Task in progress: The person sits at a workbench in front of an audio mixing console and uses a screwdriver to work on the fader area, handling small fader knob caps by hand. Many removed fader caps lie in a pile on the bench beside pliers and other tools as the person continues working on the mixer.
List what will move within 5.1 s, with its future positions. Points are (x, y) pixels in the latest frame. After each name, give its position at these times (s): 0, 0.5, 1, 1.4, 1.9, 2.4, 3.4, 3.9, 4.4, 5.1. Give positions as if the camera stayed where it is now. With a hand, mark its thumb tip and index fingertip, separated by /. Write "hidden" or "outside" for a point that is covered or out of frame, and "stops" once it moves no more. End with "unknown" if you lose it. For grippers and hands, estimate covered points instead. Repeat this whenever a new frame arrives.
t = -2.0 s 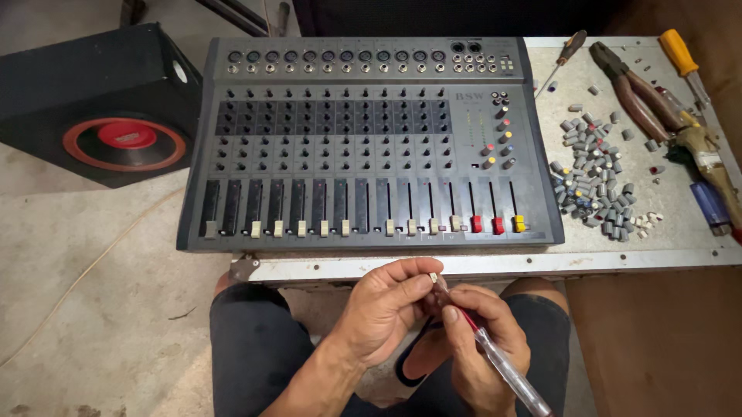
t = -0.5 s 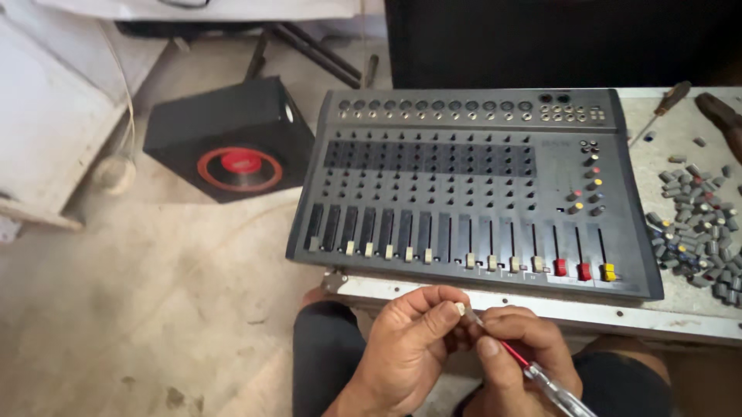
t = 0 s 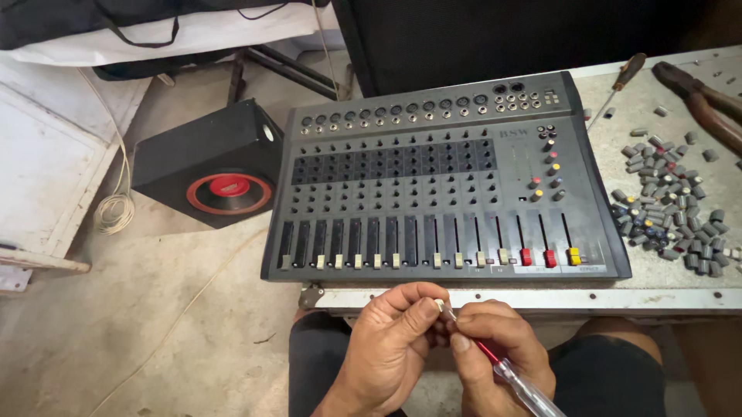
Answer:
clear-handled red tester screwdriver: (508, 373) (494, 369) (492, 371) (488, 371) (492, 373) (493, 373) (496, 370) (497, 370) (536, 359) (506, 339)
small white button cap: (439, 303) (424, 303) (424, 303) (423, 304) (420, 306) (420, 310) (419, 308) (422, 310) (435, 298) (449, 297)
left hand: (427, 305)/(440, 297) (413, 307)/(423, 299) (412, 305)/(427, 297) (410, 304)/(425, 299) (409, 305)/(422, 301) (411, 312)/(420, 304) (405, 306)/(419, 303) (408, 309)/(419, 304) (420, 299)/(430, 292) (445, 301)/(448, 291)
right hand: (457, 335)/(467, 324) (445, 337)/(457, 324) (443, 339)/(454, 328) (439, 337)/(449, 326) (444, 336)/(457, 328) (441, 338)/(450, 330) (441, 338)/(449, 328) (445, 335)/(453, 327) (494, 312)/(493, 296) (461, 304)/(470, 290)

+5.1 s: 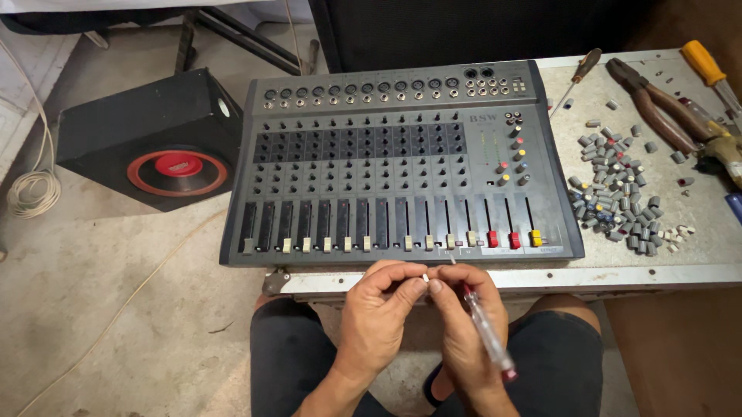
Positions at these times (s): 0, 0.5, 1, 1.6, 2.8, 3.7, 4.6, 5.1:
clear-handled red tester screwdriver: (480, 317) (483, 306) (488, 311) (488, 312) (518, 302) (530, 307) stops
small white button cap: (425, 278) (427, 283) (431, 293) (431, 300) (435, 269) hidden hidden hidden
left hand: (422, 282)/(425, 272) (422, 287)/(424, 279) (427, 302)/(423, 294) (432, 311)/(427, 292) (433, 277)/(430, 266) (456, 250)/(449, 246) (457, 239)/(450, 238) (440, 253)/(448, 239)
right hand: (436, 285)/(445, 271) (440, 285)/(443, 273) (446, 291)/(444, 277) (447, 294)/(444, 284) (467, 272)/(474, 265) (485, 270)/(488, 265) stops

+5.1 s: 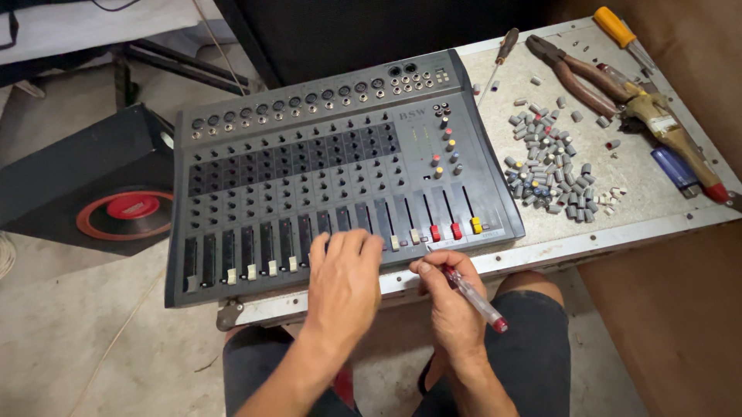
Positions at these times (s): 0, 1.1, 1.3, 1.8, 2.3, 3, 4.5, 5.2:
clear-handled red tester screwdriver: (470, 293) (474, 295) (483, 293) (578, 303) (637, 253) (633, 240) (430, 290) (428, 284)
left hand: (371, 261)/(377, 245) (380, 288)/(376, 252) (380, 286)/(378, 251) (497, 294)/(512, 258) (590, 238)/(611, 194) (598, 248)/(596, 192) (350, 286)/(345, 279) (349, 285)/(345, 276)
right hand: (424, 266)/(427, 259) (429, 268)/(435, 260) (437, 262)/(442, 256) (546, 257)/(555, 254) (631, 227)/(648, 218) (635, 215)/(646, 209) (391, 281)/(390, 268) (384, 285)/(386, 279)

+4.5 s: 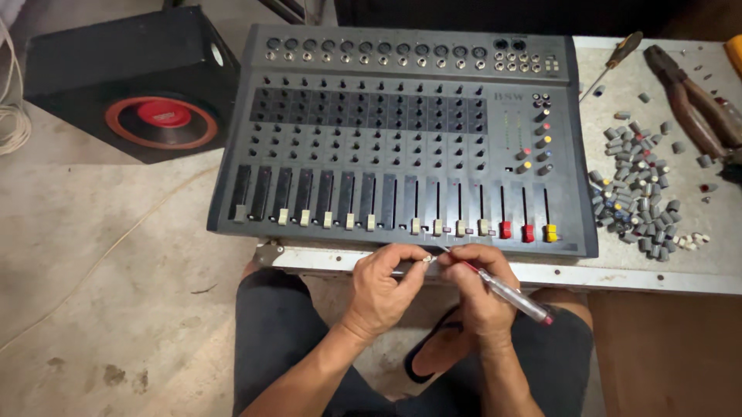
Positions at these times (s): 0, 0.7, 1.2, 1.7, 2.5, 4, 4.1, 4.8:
clear-handled red tester screwdriver: (501, 288) (500, 282) (496, 285) (494, 291) (499, 271) stops
right hand: (459, 268)/(461, 255) (450, 269)/(453, 265) (446, 270)/(451, 265) (446, 272)/(449, 267) (448, 262)/(453, 260) stops

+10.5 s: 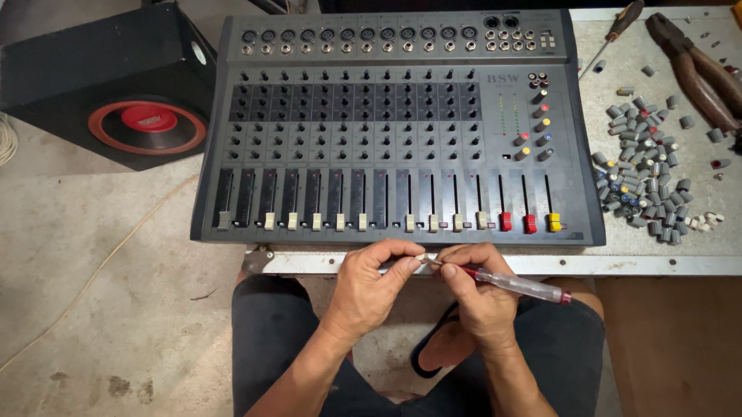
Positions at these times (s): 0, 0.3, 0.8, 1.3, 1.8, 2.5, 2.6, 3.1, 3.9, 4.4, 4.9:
clear-handled red tester screwdriver: (501, 280) (501, 277) (500, 275) (498, 278) (497, 277) (501, 274) (501, 274) (517, 272) (503, 280) stops
right hand: (447, 267)/(454, 263) (445, 264)/(451, 263) (445, 262)/(452, 263) (443, 265)/(449, 262) (439, 264)/(446, 263) (453, 263)/(455, 266) (452, 263)/(456, 266) (468, 261)/(469, 265) (451, 267)/(455, 263) (447, 269)/(451, 262) (445, 267)/(449, 263)

